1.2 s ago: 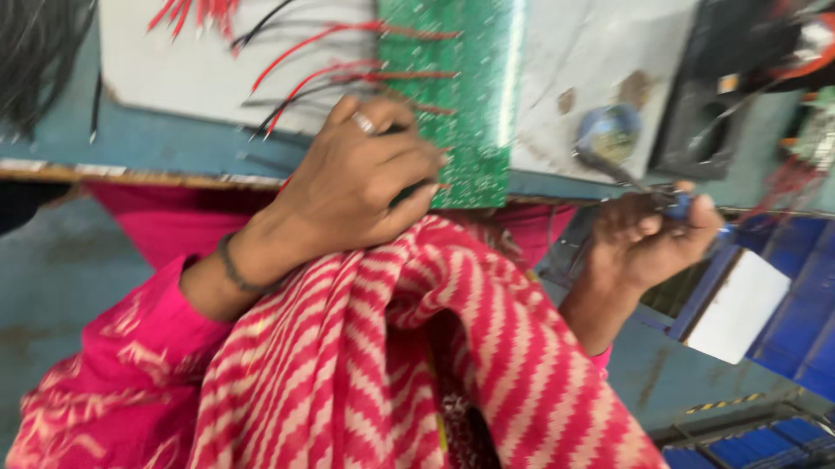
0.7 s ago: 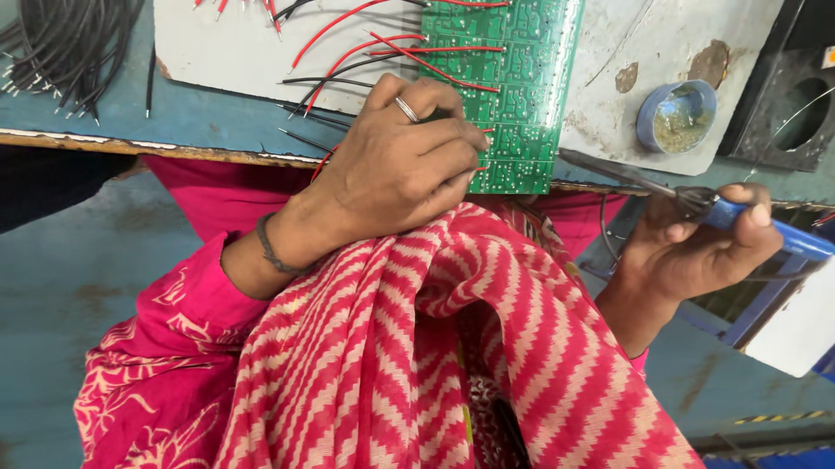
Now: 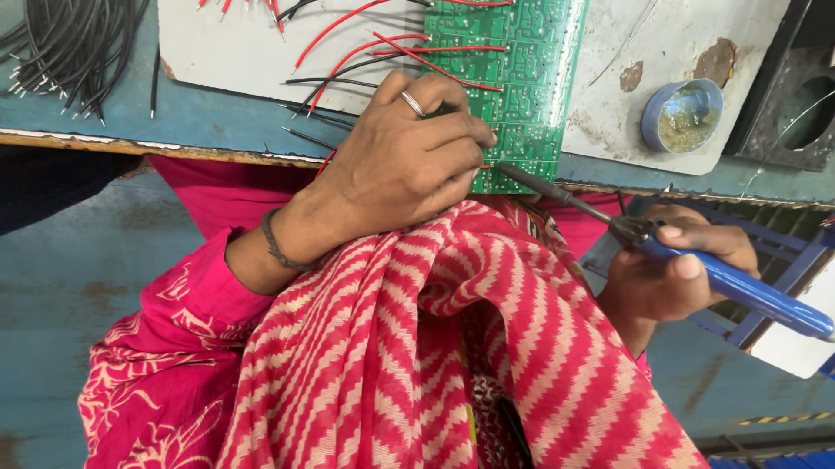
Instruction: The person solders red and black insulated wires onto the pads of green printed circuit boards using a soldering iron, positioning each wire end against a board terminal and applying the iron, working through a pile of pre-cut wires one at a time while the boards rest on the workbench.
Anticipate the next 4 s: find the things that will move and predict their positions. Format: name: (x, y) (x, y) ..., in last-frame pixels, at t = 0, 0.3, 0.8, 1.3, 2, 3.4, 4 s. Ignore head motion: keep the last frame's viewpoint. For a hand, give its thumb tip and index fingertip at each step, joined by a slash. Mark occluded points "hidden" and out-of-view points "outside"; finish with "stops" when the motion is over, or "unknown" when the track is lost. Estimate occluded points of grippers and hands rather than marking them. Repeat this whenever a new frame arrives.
blue-handled soldering iron: (665, 248) (660, 246) (656, 257) (658, 251) (668, 259) (654, 264) (664, 260)
right hand: (698, 250)/(700, 239) (689, 248)/(705, 241) (674, 267)/(670, 249) (674, 260)/(673, 241) (680, 266)/(676, 248) (657, 270)/(659, 253) (672, 265)/(673, 249)

